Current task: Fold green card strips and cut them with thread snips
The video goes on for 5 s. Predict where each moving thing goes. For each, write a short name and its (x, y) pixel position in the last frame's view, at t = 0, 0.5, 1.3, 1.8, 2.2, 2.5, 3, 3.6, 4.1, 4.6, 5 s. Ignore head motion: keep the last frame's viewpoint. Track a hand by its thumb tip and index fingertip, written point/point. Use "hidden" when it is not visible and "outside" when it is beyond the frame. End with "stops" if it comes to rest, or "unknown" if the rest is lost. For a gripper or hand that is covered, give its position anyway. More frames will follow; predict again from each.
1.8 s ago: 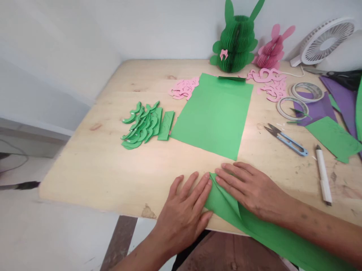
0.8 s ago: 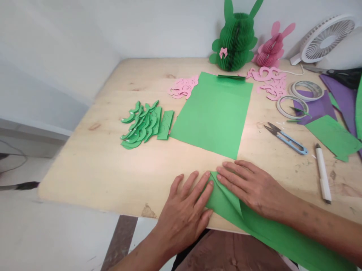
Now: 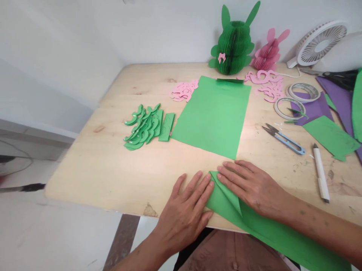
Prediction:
long folded green card strip: (266, 227) (264, 225) (265, 227) (269, 233) (269, 232) (270, 232) (271, 235) (269, 229) (270, 227) (274, 229) (269, 233)
right hand: (232, 189)/(218, 178) (232, 189)/(217, 178) (235, 187)/(219, 178) (233, 192)/(218, 182) (235, 192)/(220, 181) (237, 191)/(221, 179) (236, 195)/(220, 184) (240, 190)/(226, 178) (245, 185)/(231, 175) (247, 184)/(232, 175) (245, 197)/(229, 185)

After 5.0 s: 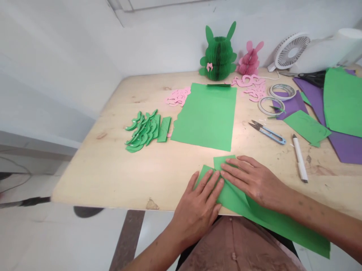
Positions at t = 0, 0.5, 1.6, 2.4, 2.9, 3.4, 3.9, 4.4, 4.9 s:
long folded green card strip: (256, 211) (255, 208) (257, 207) (256, 207) (258, 204) (257, 206) (257, 205) (258, 202) (260, 205)
left hand: (219, 203)/(224, 183) (218, 203)/(223, 183) (224, 207)/(230, 189) (225, 207)/(230, 189) (224, 207)/(230, 189) (236, 210)/(240, 190) (234, 210)/(240, 190) (234, 210)/(239, 190) (236, 210)/(246, 193)
right hand: (234, 183)/(221, 174) (235, 181)/(223, 173) (239, 178)/(227, 168) (241, 180)/(230, 170) (248, 175)/(235, 166) (249, 183)/(233, 174) (248, 185)/(235, 176) (254, 181)/(240, 172) (255, 184)/(240, 175)

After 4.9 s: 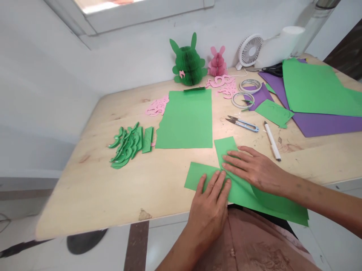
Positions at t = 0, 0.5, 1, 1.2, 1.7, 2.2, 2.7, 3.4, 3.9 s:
long folded green card strip: (243, 190) (243, 191) (243, 188) (244, 189) (245, 192) (234, 190) (230, 191) (210, 193) (214, 188)
left hand: (224, 200)/(231, 182) (229, 202)/(231, 182) (230, 202)/(231, 183) (230, 202)/(231, 183) (231, 202)/(234, 184) (223, 208)/(224, 185) (222, 204)/(222, 186) (212, 206)/(211, 192) (214, 208)/(211, 192)
right hand: (236, 171)/(223, 166) (236, 176)/(224, 169) (239, 173)/(227, 167) (239, 173)/(227, 167) (243, 179)/(230, 173) (231, 179)/(217, 172) (230, 176)/(215, 171) (207, 184)/(197, 177) (210, 176)/(201, 169)

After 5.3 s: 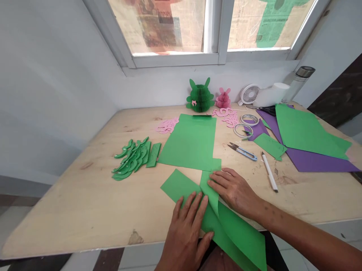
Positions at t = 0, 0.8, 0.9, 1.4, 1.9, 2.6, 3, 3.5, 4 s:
long folded green card strip: (218, 211) (217, 214) (217, 215) (218, 213) (218, 211) (218, 211) (219, 209) (221, 210) (205, 215)
left hand: (208, 228)/(209, 200) (212, 228)/(209, 199) (213, 228)/(209, 198) (217, 229)/(209, 196) (217, 229)/(210, 197) (218, 230)/(209, 196) (218, 231)/(209, 197) (216, 228)/(212, 202) (200, 233)/(197, 209)
right hand: (215, 188)/(208, 184) (216, 197)/(204, 190) (216, 196)/(204, 190) (218, 195)/(206, 189) (217, 193)/(206, 186) (220, 192)/(210, 186) (226, 190)/(215, 184) (226, 190)/(215, 184) (211, 200)/(201, 194)

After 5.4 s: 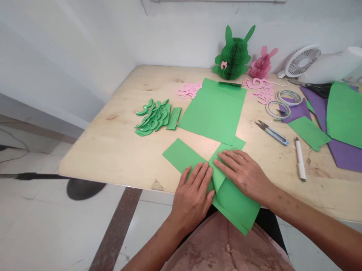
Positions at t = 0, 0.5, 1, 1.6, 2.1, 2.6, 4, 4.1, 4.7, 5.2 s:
long folded green card strip: (219, 183) (220, 182) (220, 183) (220, 182) (221, 182) (225, 182) (230, 184) (230, 184) (232, 188) (221, 183)
left hand: (211, 189)/(213, 170) (209, 189)/(217, 172) (210, 189)/(217, 171) (212, 190)/(216, 171) (213, 192)/(218, 173) (218, 198)/(222, 178) (217, 198)/(225, 181) (217, 198)/(225, 181) (223, 202)/(231, 184) (212, 192)/(218, 174)
right hand: (225, 171)/(214, 163) (223, 172)/(214, 164) (224, 172)/(215, 164) (225, 172)/(217, 164) (228, 172)/(219, 164) (236, 169)/(225, 162) (240, 174)/(228, 167) (241, 174)/(228, 167) (239, 176)/(227, 168) (225, 175)/(217, 168)

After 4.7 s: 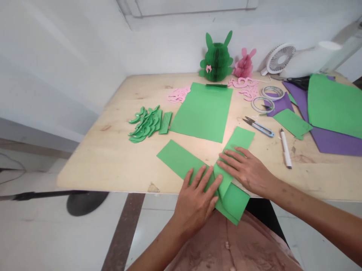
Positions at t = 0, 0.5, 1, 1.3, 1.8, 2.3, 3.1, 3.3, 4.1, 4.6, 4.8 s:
long folded green card strip: (223, 182) (213, 178) (212, 177) (212, 177) (212, 176) (213, 174) (216, 179) (218, 177) (218, 176) (220, 174) (221, 175)
left hand: (217, 197)/(223, 178) (205, 188)/(210, 170) (207, 190)/(210, 171) (207, 190)/(210, 170) (208, 191)/(210, 171) (208, 191)/(211, 172) (211, 193)/(215, 175) (215, 196)/(218, 178) (215, 195)/(215, 174) (217, 199)/(218, 177) (218, 199)/(218, 178)
right hand: (229, 170)/(217, 164) (216, 170)/(208, 164) (215, 168)/(207, 162) (215, 167)/(207, 161) (217, 167)/(209, 161) (221, 167)/(213, 160) (220, 170)/(210, 164) (219, 171)/(211, 164) (221, 170)/(211, 166) (226, 169)/(217, 163) (228, 169)/(217, 164)

